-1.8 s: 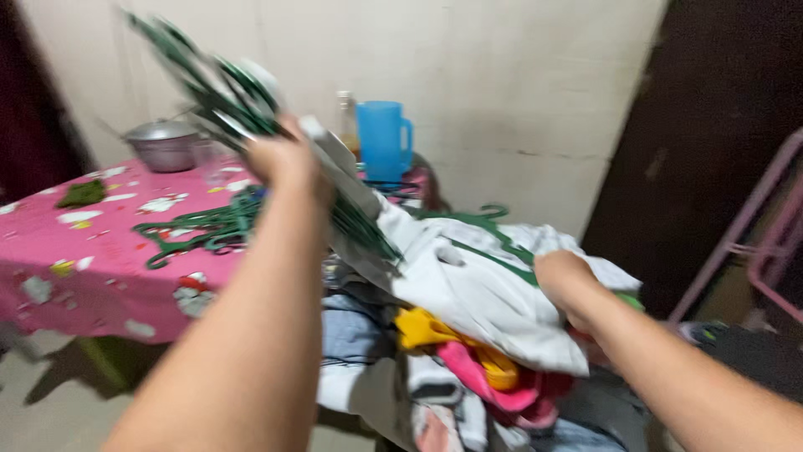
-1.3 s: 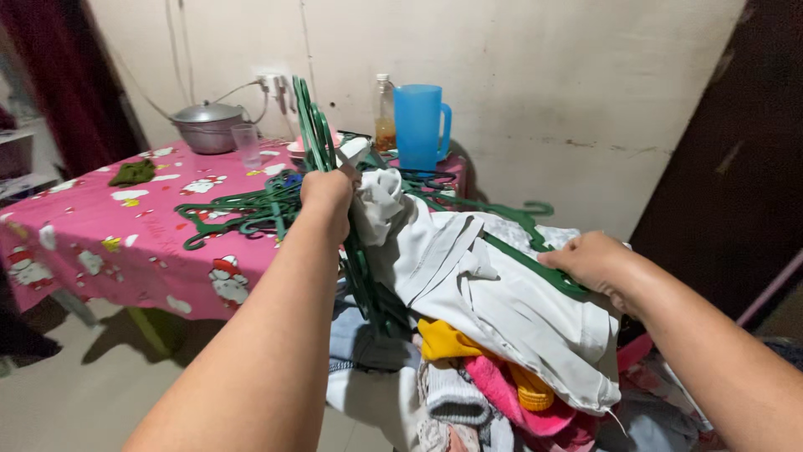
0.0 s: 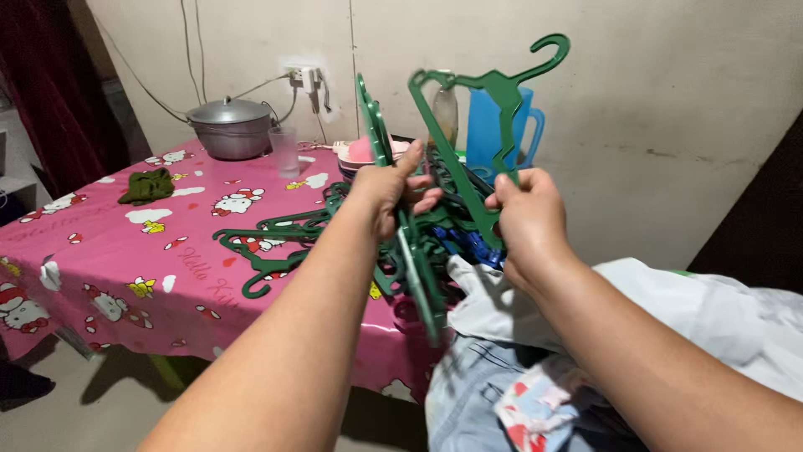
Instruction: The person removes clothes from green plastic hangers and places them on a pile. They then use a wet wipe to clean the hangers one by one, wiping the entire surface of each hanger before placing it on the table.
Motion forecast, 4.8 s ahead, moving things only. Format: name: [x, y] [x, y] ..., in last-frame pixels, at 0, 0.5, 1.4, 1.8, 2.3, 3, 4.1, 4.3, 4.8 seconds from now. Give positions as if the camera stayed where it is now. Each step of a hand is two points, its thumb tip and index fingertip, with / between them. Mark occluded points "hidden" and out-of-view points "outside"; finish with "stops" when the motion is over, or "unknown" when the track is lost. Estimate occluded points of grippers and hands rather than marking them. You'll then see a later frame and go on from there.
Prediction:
bunch of green hangers: [399, 207] [247, 153] [299, 142] [263, 112] [238, 118] stops
dark green hanger: [483, 138] [394, 160] [400, 170] [402, 155] [390, 144] [385, 152] stops
pale green hanger with sticker: hidden hidden hidden [366, 173] [359, 104] [385, 172] [357, 140] [348, 146] [307, 165]
dark green hanger: hidden hidden hidden hidden hidden [320, 185] [347, 143] [345, 168] [303, 173]
left hand: [420, 146]/[422, 167] [350, 134]/[357, 140] [388, 185]/[384, 185] [384, 146]/[382, 148] [350, 84]/[356, 85] [336, 210]/[331, 187] [355, 118]/[359, 124] [364, 116]/[366, 116] [337, 121]/[348, 138]
right hand: [504, 177]/[501, 186] [417, 181]/[411, 189] [396, 194]/[403, 193] [389, 186]/[418, 174] [383, 160]/[408, 156] [398, 160]/[391, 163] [344, 117]/[356, 130] [340, 124]/[349, 136] [299, 140]/[322, 128]

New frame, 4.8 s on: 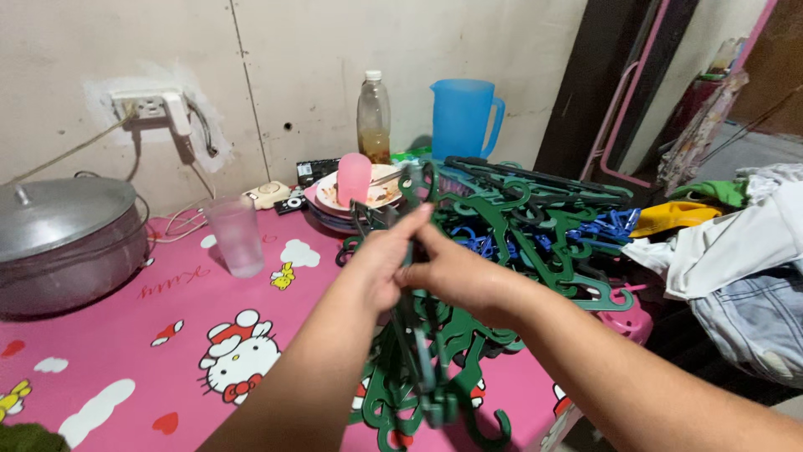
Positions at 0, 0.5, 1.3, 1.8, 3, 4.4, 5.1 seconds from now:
pale green hanger with sticker: [408, 308] [352, 312] [293, 306] [355, 285] [392, 280] [376, 235] [424, 287]
dark green hanger: [414, 326] [354, 330] [287, 325] [347, 301] [399, 297] [364, 258] [418, 296]
left hand: [423, 206]/[433, 227] [376, 236]/[366, 255] [320, 241]/[311, 256] [390, 195]/[393, 230] [433, 218]/[424, 234] [420, 262]/[396, 235] [448, 285]/[424, 267]
right hand: [398, 274]/[397, 230] [452, 318]/[463, 346] [455, 297]/[450, 305] [458, 212]/[454, 218] [428, 250]/[429, 227] [469, 287]/[450, 268] [488, 190]/[480, 190]

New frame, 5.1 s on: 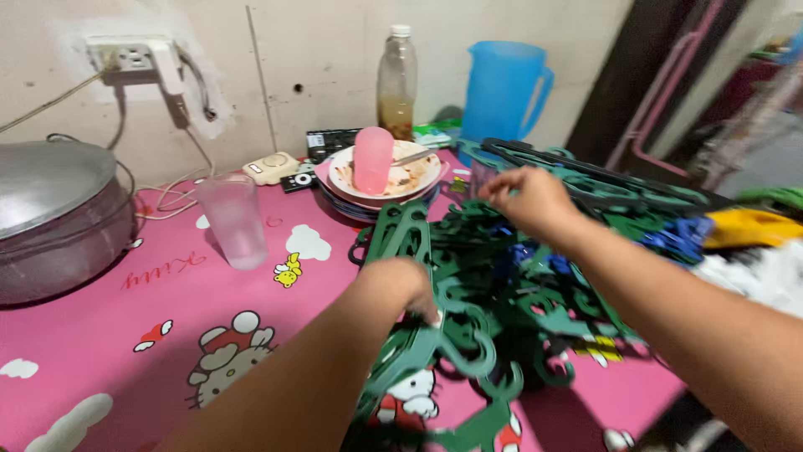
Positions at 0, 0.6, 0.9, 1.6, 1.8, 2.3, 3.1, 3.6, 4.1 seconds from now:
pale green hanger with sticker: [408, 308] [314, 304] [263, 302] stops
green wet wipes pack: [434, 133] [434, 133] [439, 132] [427, 123] [433, 107] [380, 82] [376, 334] [372, 377] [266, 373]
left hand: [436, 312]/[410, 282] [444, 156]/[424, 138] [441, 161]/[427, 144] [434, 158]/[415, 129] [426, 151]/[411, 126] [345, 85]/[367, 104] [380, 307]/[384, 277] [382, 360]/[397, 320] [274, 330]/[289, 302]
right hand: [496, 195]/[485, 194] [435, 126]/[434, 135] [425, 138]/[424, 146] [428, 111]/[426, 118] [438, 88]/[437, 95] [440, 81]/[427, 80] [418, 302]/[451, 263] [445, 336]/[456, 317] [389, 356]/[383, 318]

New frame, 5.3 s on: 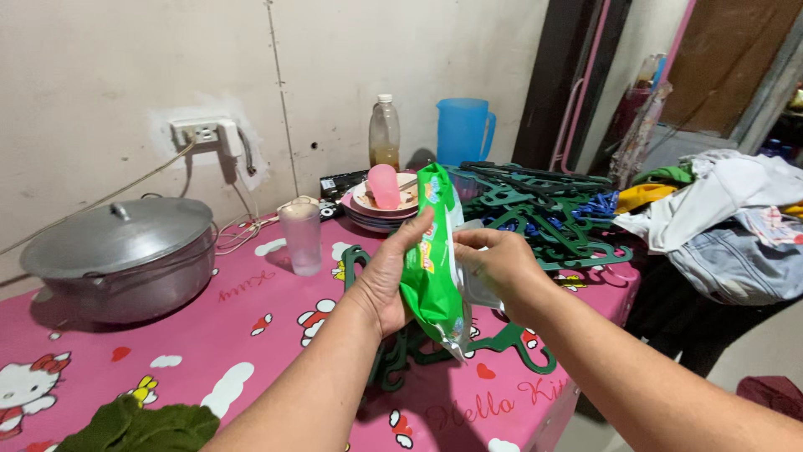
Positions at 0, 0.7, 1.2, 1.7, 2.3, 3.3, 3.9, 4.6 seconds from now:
pale green hanger with sticker: [355, 276] [355, 276] [355, 276] [355, 276] [355, 276] [355, 276] [301, 318] [289, 338]
dark green hanger: hidden hidden hidden hidden hidden [297, 299] [312, 319] [290, 343]
green wet wipes pack: [435, 257] [416, 276] [405, 273] [314, 323] [260, 336] [480, 302] [494, 359] [494, 359]
white wet wipe: hidden hidden [442, 239] [478, 202] [457, 294] [532, 342] [531, 315] [472, 301]
left hand: [431, 204]/[466, 226] [423, 276]/[409, 241] [389, 272]/[387, 248] [278, 304]/[271, 295] [343, 315]/[336, 297] [475, 316]/[466, 281] [402, 340]/[366, 314] [355, 342]/[342, 325]
right hand: [452, 250]/[448, 247] [424, 273]/[430, 262] [460, 239]/[450, 241] [490, 203]/[481, 206] [462, 270]/[452, 280] [528, 300]/[502, 316] [540, 294]/[538, 295] [489, 282]/[474, 282]

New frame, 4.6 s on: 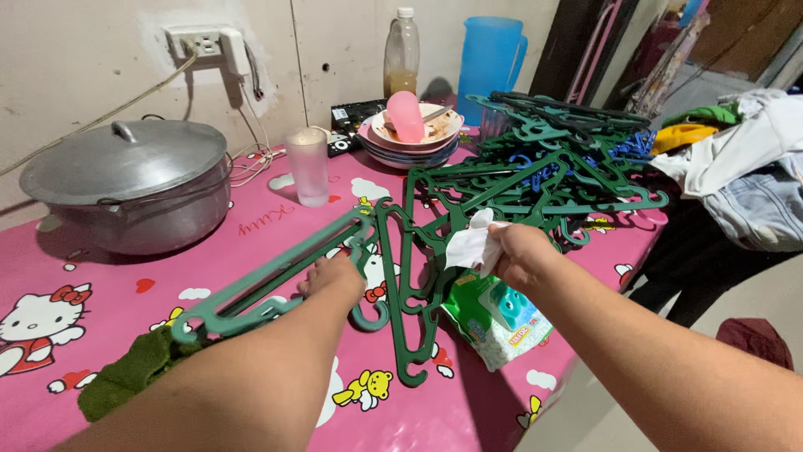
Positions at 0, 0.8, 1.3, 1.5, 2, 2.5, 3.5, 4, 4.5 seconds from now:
pale green hanger with sticker: [286, 276] [457, 179] [479, 185] [492, 182] [522, 143] [530, 151] [557, 164] [566, 163] [516, 150]
dark green hanger: [282, 286] [238, 298] stops
white wet wipe: [474, 245] [433, 103] [455, 85] [469, 78] [509, 96] [527, 93] [527, 101] [535, 104] [551, 94]
left hand: [353, 283]/[339, 265] [423, 111]/[438, 109] [426, 86]/[451, 94] [429, 88]/[457, 97] [464, 59]/[499, 79] [449, 84]/[491, 99] [472, 104]/[508, 120] [480, 113]/[512, 129] [443, 87]/[479, 102]
right hand: [493, 226]/[478, 226] [433, 117]/[433, 105] [462, 99]/[465, 86] [472, 90]/[477, 83] [512, 89]/[520, 87] [553, 75]/[532, 70] [532, 79]/[510, 92] [532, 90]/[521, 102] [554, 87]/[526, 99]

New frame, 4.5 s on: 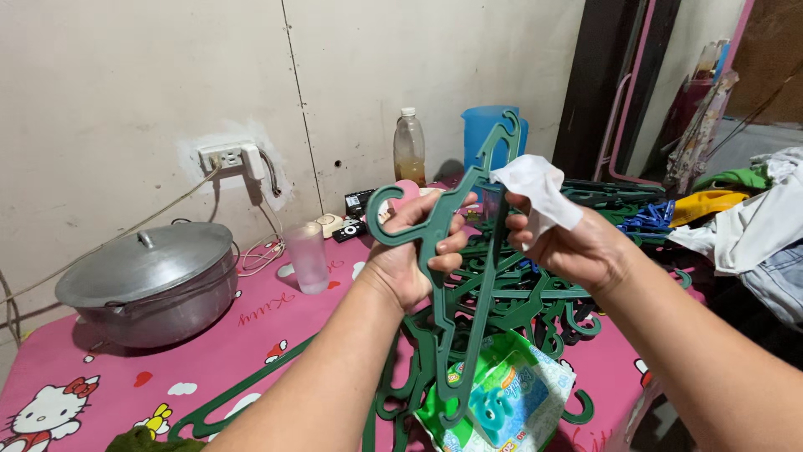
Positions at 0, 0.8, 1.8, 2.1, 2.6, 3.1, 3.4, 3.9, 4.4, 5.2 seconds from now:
pale green hanger with sticker: [467, 257] [470, 270] [451, 208] [441, 204] [462, 291] [478, 303] [454, 318] [451, 320] [350, 288] [378, 265]
white wet wipe: [537, 188] [526, 194] [407, 231] [403, 237] [431, 212] [417, 220] [399, 241] [445, 219] [479, 245] [463, 224]
left hand: [436, 193]/[469, 202] [434, 211]/[470, 212] [413, 191]/[449, 205] [415, 204]/[443, 214] [434, 214]/[445, 228] [456, 232]/[462, 253] [453, 227]/[451, 250] [459, 237]/[452, 264] [377, 223]/[375, 221] [410, 207]/[390, 206]
right hand: [539, 183]/[516, 193] [534, 188]/[511, 204] [435, 258]/[423, 237] [420, 264]/[412, 248] [441, 223]/[434, 225] [432, 244]/[417, 224] [432, 269]/[409, 244] [449, 228]/[445, 230] [486, 243]/[469, 238] [466, 241]/[466, 226]

